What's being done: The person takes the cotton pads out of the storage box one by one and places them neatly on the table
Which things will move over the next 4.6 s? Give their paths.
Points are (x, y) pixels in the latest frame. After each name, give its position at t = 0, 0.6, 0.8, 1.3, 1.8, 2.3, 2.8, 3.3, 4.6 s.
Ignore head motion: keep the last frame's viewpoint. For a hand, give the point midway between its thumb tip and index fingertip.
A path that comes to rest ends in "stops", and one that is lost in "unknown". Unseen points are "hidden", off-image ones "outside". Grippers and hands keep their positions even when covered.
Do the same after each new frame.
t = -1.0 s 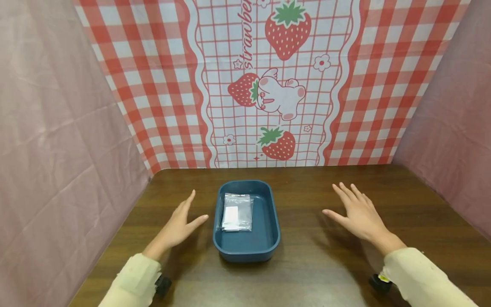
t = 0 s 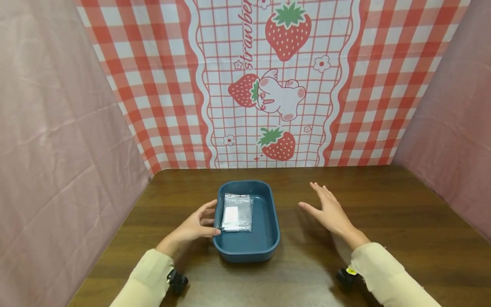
cotton pad in clear zip bag: (237, 213) (237, 213) (237, 213) (237, 213) (237, 213) (237, 213) (237, 213) (237, 213) (239, 200)
right hand: (309, 193) (295, 185) (290, 182) (276, 176) (263, 171) (250, 172) (236, 183) (234, 204) (238, 201)

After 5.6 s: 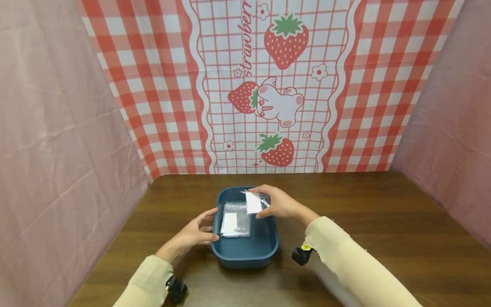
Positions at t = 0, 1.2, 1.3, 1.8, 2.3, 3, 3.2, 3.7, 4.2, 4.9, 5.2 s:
cotton pad in clear zip bag: (257, 201) (292, 209) (294, 209) (303, 212) stops
right hand: (257, 203) (294, 210) (296, 211) (304, 216) (306, 218) (301, 205) (298, 200) (288, 192) (274, 189) (256, 187) (248, 187)

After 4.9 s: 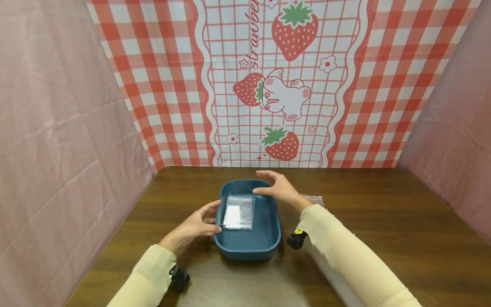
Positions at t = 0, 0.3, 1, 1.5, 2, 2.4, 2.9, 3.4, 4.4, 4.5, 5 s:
cotton pad in clear zip bag: (239, 212) (239, 212) (239, 212) (239, 212) (238, 211) (239, 211) (239, 205) (241, 197) (256, 182) (259, 181) (277, 181)
right hand: (260, 181) (252, 181) (239, 185) (237, 195) (238, 209) (239, 212) (240, 205) (243, 198) (258, 183) (261, 182) (279, 182)

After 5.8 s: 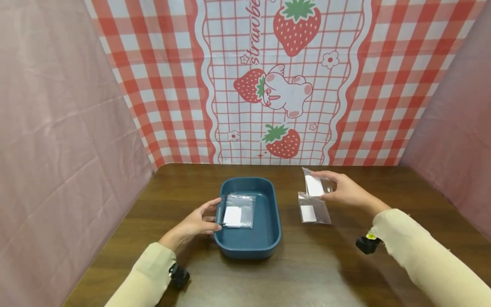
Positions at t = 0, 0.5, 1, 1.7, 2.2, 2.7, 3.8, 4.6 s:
cotton pad in clear zip bag: (318, 183) (338, 192) (344, 203) (346, 207) stops
right hand: (318, 185) (337, 194) (345, 204) (347, 212) (344, 205) (337, 194) (299, 188) (277, 181)

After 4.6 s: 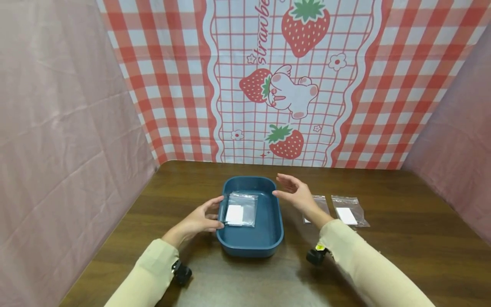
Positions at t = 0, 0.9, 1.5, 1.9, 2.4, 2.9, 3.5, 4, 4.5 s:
cotton pad in clear zip bag: (241, 210) (241, 210) (241, 210) (241, 210) (240, 210) (241, 207) (244, 196) (251, 189) (274, 194)
right hand: (280, 182) (253, 171) (239, 183) (237, 200) (241, 212) (244, 208) (246, 196) (253, 189) (276, 193)

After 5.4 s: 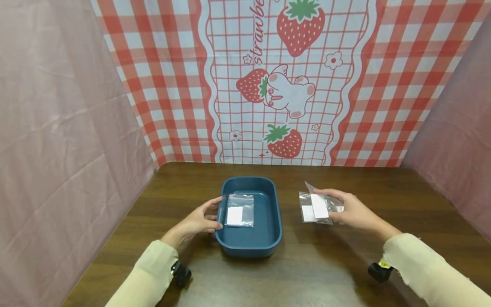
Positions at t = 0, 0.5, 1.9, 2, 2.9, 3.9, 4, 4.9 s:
cotton pad in clear zip bag: (325, 202) (361, 205) (381, 212) stops
right hand: (323, 203) (359, 205) (383, 212) (384, 212) (372, 203) (323, 196) (318, 196) (282, 186)

